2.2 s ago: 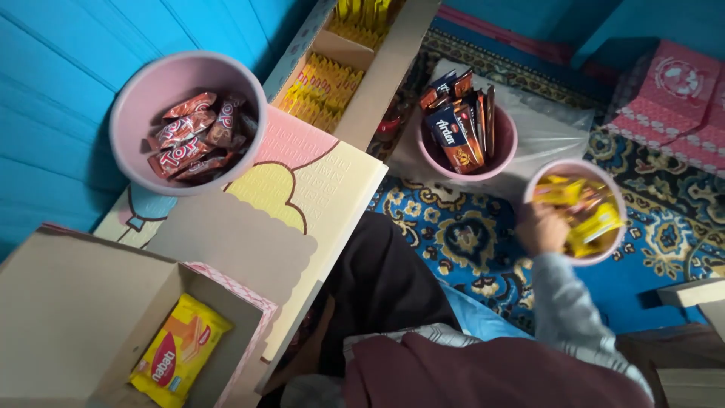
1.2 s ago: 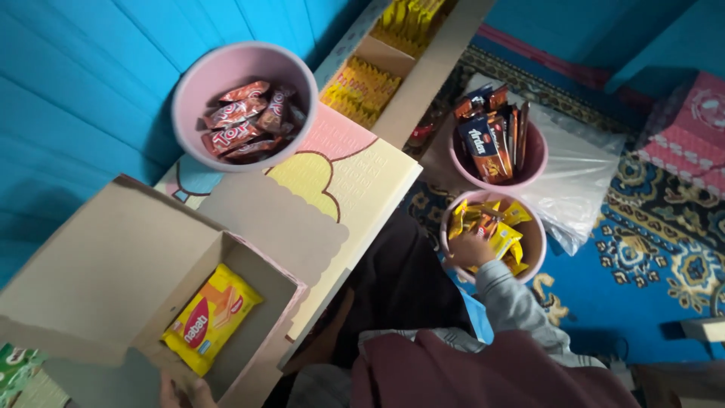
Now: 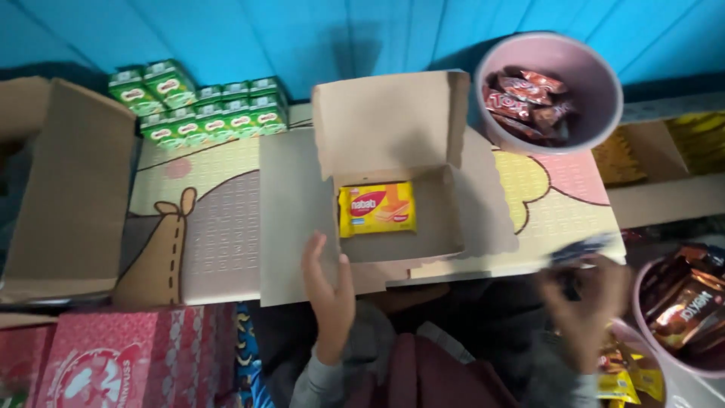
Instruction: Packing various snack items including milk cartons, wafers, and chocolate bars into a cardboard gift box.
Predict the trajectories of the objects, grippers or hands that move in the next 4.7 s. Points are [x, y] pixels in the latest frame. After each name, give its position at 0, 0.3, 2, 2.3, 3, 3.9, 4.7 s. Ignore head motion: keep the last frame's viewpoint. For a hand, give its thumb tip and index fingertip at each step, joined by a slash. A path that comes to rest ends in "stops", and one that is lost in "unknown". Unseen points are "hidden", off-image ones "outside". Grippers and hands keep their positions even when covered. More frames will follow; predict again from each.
navy and brown Arden cookie pack: [578, 258] [398, 273] [398, 267] [400, 268] [405, 271] [412, 280] [424, 298]
left hand: [344, 260]/[322, 239] [355, 288]/[349, 255] [347, 281]/[356, 268] [349, 283]/[356, 269] [350, 286]/[355, 268] [348, 289]/[362, 274] [366, 308]/[369, 302]
right hand: [543, 279]/[580, 256] [435, 296]/[434, 250] unknown

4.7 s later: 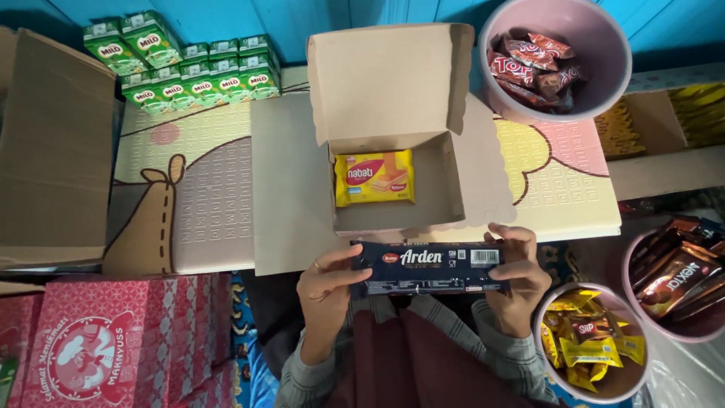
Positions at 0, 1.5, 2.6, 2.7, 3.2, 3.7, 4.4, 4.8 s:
navy and brown Arden cookie pack: [428, 266] [432, 261] [437, 258] [435, 257] [432, 261] [437, 246] [470, 272] [467, 271]
left hand: [364, 277]/[368, 271] [364, 285]/[357, 252] [367, 268]/[374, 260] [366, 266]/[374, 261] [363, 263]/[370, 270] [433, 253]/[374, 170] [468, 271]/[456, 186] [460, 276]/[450, 188]
right hand: [477, 281]/[493, 280] [500, 284]/[513, 254] [498, 258]/[497, 249] [497, 257]/[494, 253] [498, 258]/[492, 259] [471, 311]/[467, 300] [489, 304]/[469, 286] [495, 301]/[467, 282]

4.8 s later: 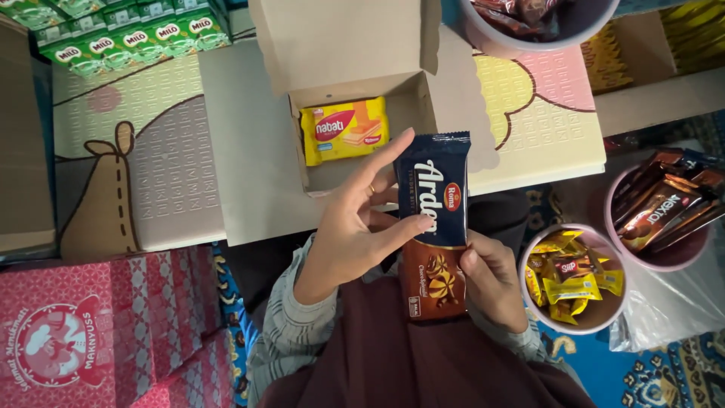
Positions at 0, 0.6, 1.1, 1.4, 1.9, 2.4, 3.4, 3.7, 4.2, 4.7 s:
navy and brown Arden cookie pack: [435, 226] [434, 231] [425, 213] [386, 187] [373, 163] [367, 154] [364, 169] [361, 173] [359, 169] [356, 168]
left hand: [426, 232]/[410, 135] [424, 242]/[410, 147] [415, 227]/[383, 138] [361, 195]/[301, 134] [324, 176]/[297, 139] [323, 158]/[319, 135] [313, 163]/[316, 157] [338, 163]/[323, 157] outside outside
right hand: [467, 254]/[439, 236] [460, 260]/[437, 241] [454, 269]/[434, 229] [447, 225]/[444, 206] [437, 163]/[442, 156] [428, 155]/[435, 125] [417, 156]/[418, 149] [414, 155]/[419, 149] [414, 146]/[420, 137] [413, 151]/[417, 146]

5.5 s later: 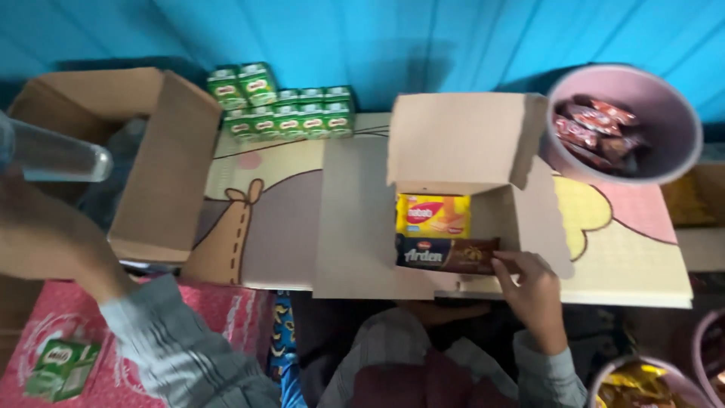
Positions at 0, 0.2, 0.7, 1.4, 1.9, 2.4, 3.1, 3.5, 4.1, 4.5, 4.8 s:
clear sealed water cup: [51, 153] [228, 175] [511, 280] [524, 204] [503, 208] [498, 212] [491, 213] stops
left hand: [12, 171]/[17, 188] [188, 207]/[185, 198] [492, 281]/[491, 264] [470, 275]/[469, 243] [467, 274]/[467, 260] [466, 274]/[466, 262] [473, 278]/[475, 244] [474, 277]/[474, 247] [471, 276]/[470, 249] [468, 270]/[472, 247] [469, 267]/[473, 243]
right hand: [497, 264]/[499, 255] [499, 268]/[501, 257] [488, 295]/[519, 257] [493, 211]/[543, 182] [476, 209]/[511, 192] [475, 204]/[509, 190] [469, 205]/[508, 193] [470, 216]/[503, 195] [485, 224]/[499, 197] [480, 217]/[499, 191] [476, 214]/[503, 195]

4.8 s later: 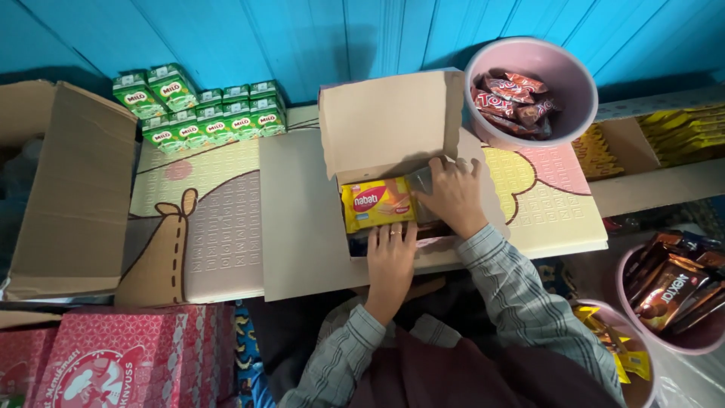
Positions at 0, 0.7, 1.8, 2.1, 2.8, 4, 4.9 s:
red TOP chocolate bar: hidden [537, 109] [433, 244] [443, 268] [445, 272] [443, 277] [440, 272]
left hand: [414, 244]/[413, 220] [412, 256]/[411, 223] [405, 261]/[414, 231] [412, 269]/[421, 260] [409, 271]/[426, 274] [418, 303]/[416, 252] [419, 293]/[408, 242]
right hand: [414, 192]/[435, 170] [518, 125]/[532, 128] [479, 254]/[482, 267] [487, 294]/[487, 271] [479, 278]/[486, 279] [470, 301]/[478, 288] [470, 299]/[477, 286]

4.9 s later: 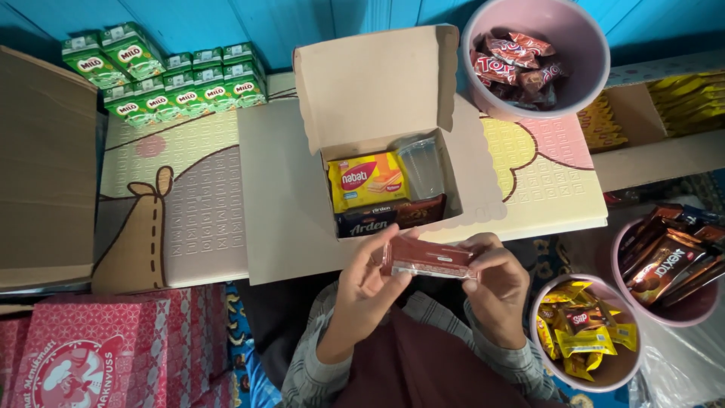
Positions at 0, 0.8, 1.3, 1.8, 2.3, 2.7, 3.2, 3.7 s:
red TOP chocolate bar: [432, 258] [426, 254] [425, 275] [420, 279] [423, 281] [434, 281] [438, 282] [414, 279]
left hand: [408, 283]/[397, 228] [423, 285]/[421, 249] [428, 295]/[418, 259] [414, 288]/[409, 261] [409, 284]/[409, 257] [401, 287]/[407, 260] [405, 288]/[409, 263] [392, 272]/[393, 263]
right hand: [463, 285]/[471, 272] [418, 305]/[429, 299] [468, 278]/[462, 257] [468, 276]/[470, 278] [471, 279]/[477, 283] [485, 279]/[490, 277] [487, 283]/[493, 284] [457, 274]/[452, 263]

